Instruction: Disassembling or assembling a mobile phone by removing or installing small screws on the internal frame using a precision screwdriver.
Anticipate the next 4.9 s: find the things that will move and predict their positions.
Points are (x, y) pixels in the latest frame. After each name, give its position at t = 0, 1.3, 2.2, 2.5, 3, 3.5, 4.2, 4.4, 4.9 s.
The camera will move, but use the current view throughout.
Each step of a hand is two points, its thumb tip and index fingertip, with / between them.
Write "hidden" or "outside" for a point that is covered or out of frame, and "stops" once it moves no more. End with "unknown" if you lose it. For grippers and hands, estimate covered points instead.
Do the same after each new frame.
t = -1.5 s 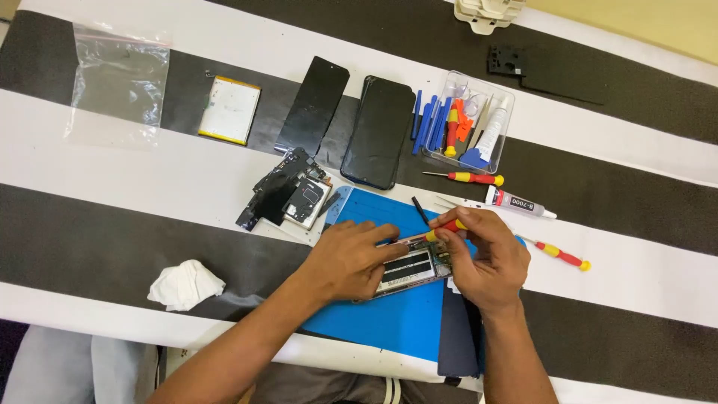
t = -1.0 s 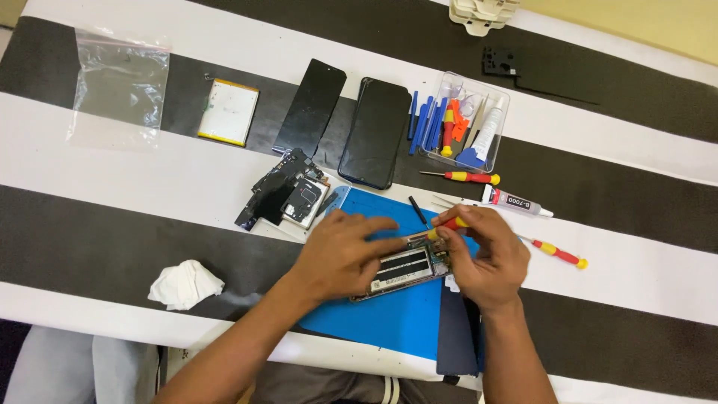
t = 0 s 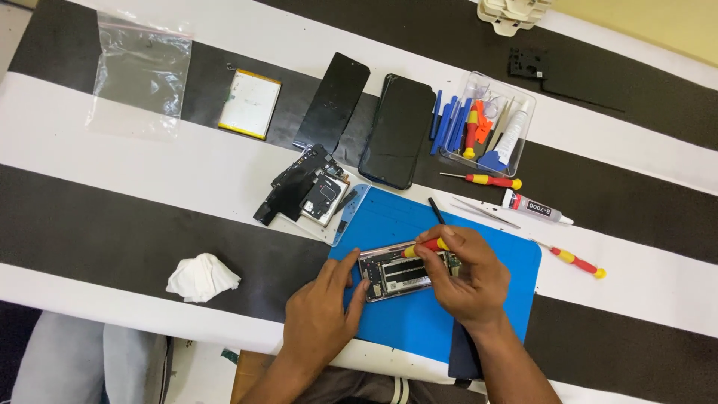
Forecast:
red and yellow precision screwdriver: (424, 247) (408, 223) stops
opened phone with exposed internals: (406, 270) (419, 266) (420, 264) (419, 265) (420, 265) (420, 265) (420, 266) (420, 266) (415, 268)
metal tweezers: (487, 213) (454, 241) (451, 243) (451, 245) (450, 244) (449, 245) (449, 246) (449, 246) (437, 243)
left hand: (365, 284)/(357, 251) (394, 240)/(398, 222) stops
right hand: (420, 252)/(444, 234) (460, 246)/(447, 247) (459, 236)/(445, 242) (460, 236)/(447, 242) (456, 240)/(446, 244) (455, 236)/(444, 240) (462, 240)/(448, 247) (456, 242)/(448, 245) (437, 252)/(436, 234)

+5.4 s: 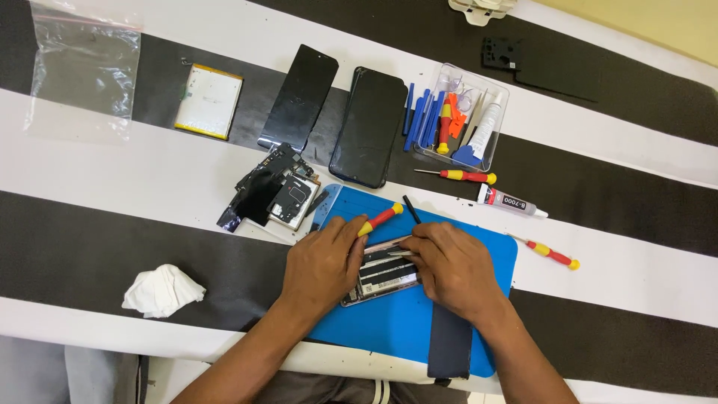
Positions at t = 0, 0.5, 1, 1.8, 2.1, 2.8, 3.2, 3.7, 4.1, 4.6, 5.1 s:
red and yellow precision screwdriver: (377, 221) (338, 220) (321, 250) (328, 249) stops
metal tweezers: (402, 252) (392, 255) (394, 249) (416, 304) stops
left hand: (364, 239)/(365, 221) (327, 237)/(336, 218) (315, 270)/(315, 246) (344, 281)/(340, 251) (345, 280)/(339, 255) (346, 279)/(340, 255) (339, 277)/(337, 254) (327, 291)/(333, 270) (332, 289)/(338, 266) (322, 285)/(327, 264) (321, 284)/(324, 265)
right hand: (410, 247)/(404, 247) (403, 251)/(395, 247) (408, 255)/(396, 234) (408, 272)/(410, 241) (400, 258)/(400, 246) (393, 258)/(386, 251) (390, 258)/(386, 251) (450, 308)/(448, 288) (425, 300)/(420, 281) (444, 352)/(433, 327) (416, 311)/(419, 294)

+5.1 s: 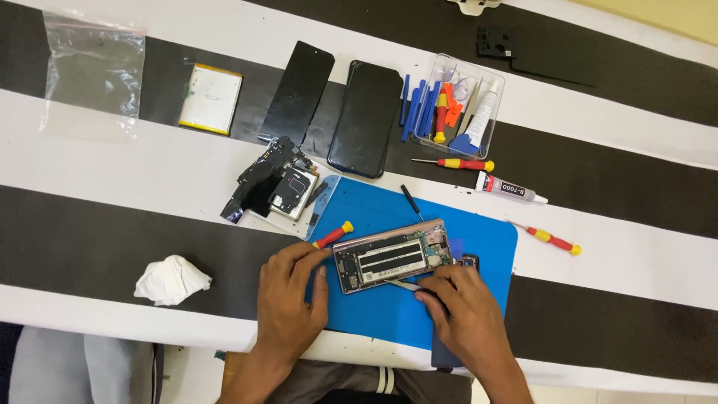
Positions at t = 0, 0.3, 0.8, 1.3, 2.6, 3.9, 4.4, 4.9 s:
red and yellow precision screwdriver: (329, 238) (324, 240) (318, 245) (395, 246) (369, 239) (377, 224) (376, 221) (365, 224)
metal tweezers: (415, 288) (412, 289) (437, 301) hidden hidden hidden hidden hidden
left hand: (322, 271)/(325, 252) (303, 260)/(303, 239) (291, 263)/(298, 249) (356, 267)/(356, 252) (338, 266)/(338, 238) (358, 272)/(346, 218) stops
right hand: (417, 297)/(419, 280) (416, 302)/(420, 288) (449, 315)/(448, 305) (390, 256)/(413, 213) (359, 251)/(369, 213) (366, 233)/(377, 202) (360, 228)/(369, 214) (358, 233)/(371, 212)

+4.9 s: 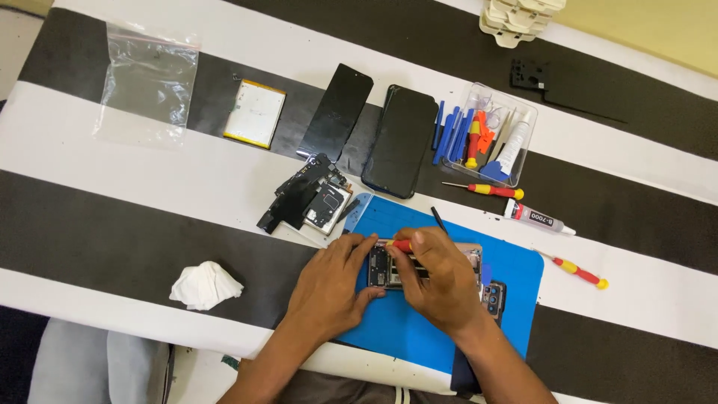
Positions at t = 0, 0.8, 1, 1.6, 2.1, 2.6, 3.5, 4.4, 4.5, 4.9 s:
red and yellow precision screwdriver: (402, 246) (389, 237) (393, 231) (384, 241) (385, 242) (391, 237) (389, 239) (420, 242) stops
left hand: (384, 291)/(375, 237) (375, 243)/(394, 223) (393, 233)/(405, 233) (389, 250)/(375, 236) (378, 236)/(398, 230) (395, 255)/(385, 234) (391, 236)/(402, 230) (388, 245)/(397, 225) (389, 243)/(401, 230) (386, 234)/(402, 229)
right hand: (390, 253)/(413, 236) (386, 241)/(386, 228) (389, 237)/(389, 229) (381, 247)/(374, 239) (383, 245)/(378, 241) (388, 239)/(383, 231) (393, 244)/(387, 237) (417, 250)/(428, 230) (419, 252)/(433, 236) (411, 247)/(427, 236)

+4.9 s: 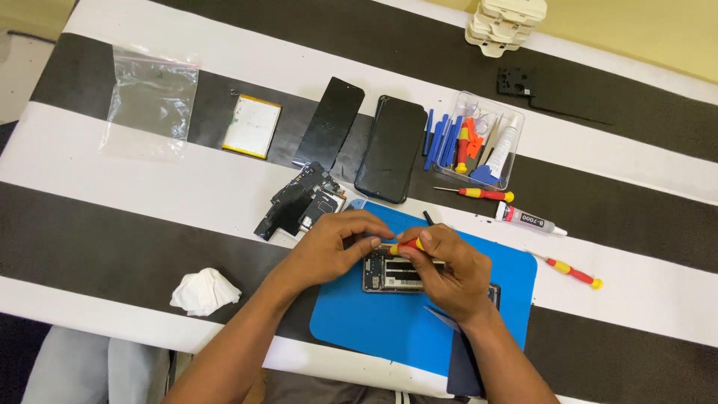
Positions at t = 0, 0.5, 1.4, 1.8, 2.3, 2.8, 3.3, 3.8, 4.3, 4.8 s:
red and yellow precision screwdriver: (407, 246) (404, 246) (383, 249) stops
left hand: (378, 238)/(394, 233) (381, 240)/(396, 236) (388, 258)/(372, 244) (386, 252)/(392, 224) (386, 248)/(398, 246) (389, 244)/(407, 233) (386, 249)/(399, 238) (392, 244)/(407, 235) (394, 267)/(396, 237) (393, 260)/(403, 244)
right hand: (402, 249)/(415, 237) (397, 247)/(408, 241) (392, 247)/(374, 248) (393, 248)/(382, 247) (394, 246)/(385, 246) (393, 246)/(384, 245) (388, 251)/(376, 247) (390, 244)/(386, 244) (387, 249)/(381, 246) (388, 252)/(384, 245)

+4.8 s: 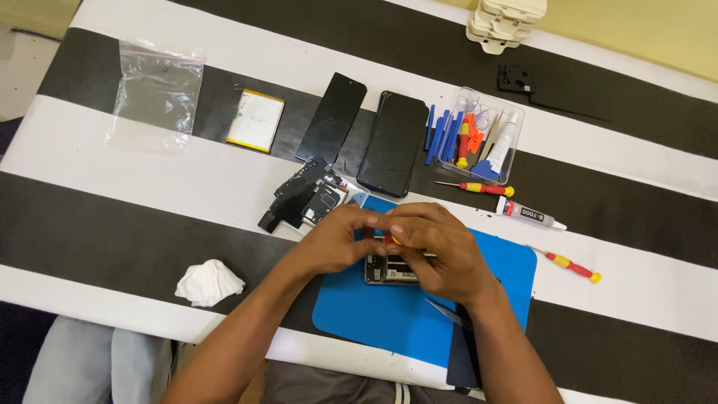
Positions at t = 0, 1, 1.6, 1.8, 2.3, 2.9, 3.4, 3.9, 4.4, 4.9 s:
red and yellow precision screwdriver: (389, 239) (384, 230) (379, 228) (378, 229) (371, 219) stops
metal tweezers: (448, 313) (442, 323) (395, 246) stops
left hand: (395, 250)/(405, 235) (392, 249)/(401, 229) (392, 251)/(393, 230) (392, 252)/(393, 231) (388, 245)/(388, 224) stops
right hand: (390, 242)/(387, 234) (443, 334)/(444, 318) (408, 250)/(403, 252) (407, 251)/(402, 257) (401, 249)/(399, 253) (404, 251)/(402, 255) (402, 252)/(402, 256) (399, 255)/(401, 246) stops

